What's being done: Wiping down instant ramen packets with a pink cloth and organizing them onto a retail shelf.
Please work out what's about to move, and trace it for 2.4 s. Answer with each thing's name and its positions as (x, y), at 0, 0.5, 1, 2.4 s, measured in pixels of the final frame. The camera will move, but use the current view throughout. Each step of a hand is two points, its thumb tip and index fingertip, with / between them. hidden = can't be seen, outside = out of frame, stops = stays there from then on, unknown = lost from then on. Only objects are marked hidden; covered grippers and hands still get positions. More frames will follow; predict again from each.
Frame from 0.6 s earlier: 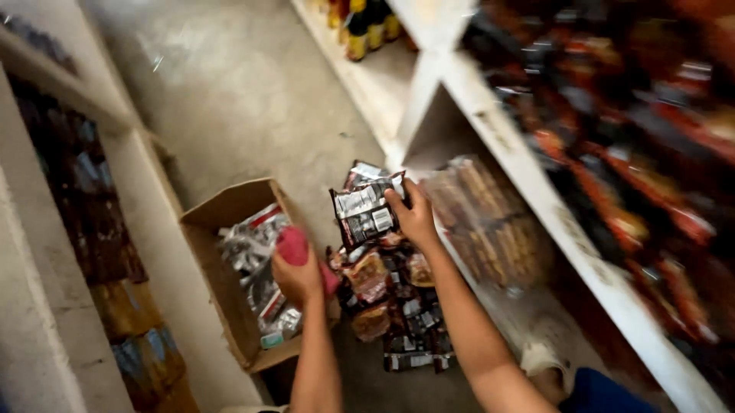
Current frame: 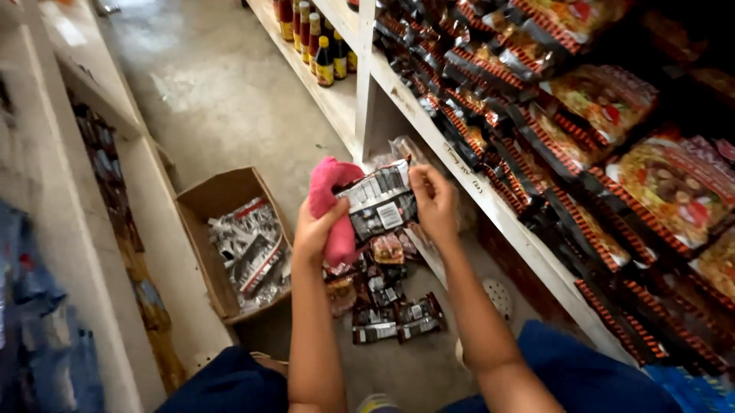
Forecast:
pink cloth: (331, 206) (326, 207) (432, 220) (364, 204)
black and orange ramen packet: (379, 201) (380, 203) (389, 184) (406, 221)
left hand: (347, 204)/(338, 185) (341, 202)/(334, 185) (412, 232)/(417, 198) (381, 229)/(387, 209)
right hand: (413, 173)/(412, 179) (429, 174)/(430, 192) (436, 178)/(397, 184) (412, 195)/(386, 192)

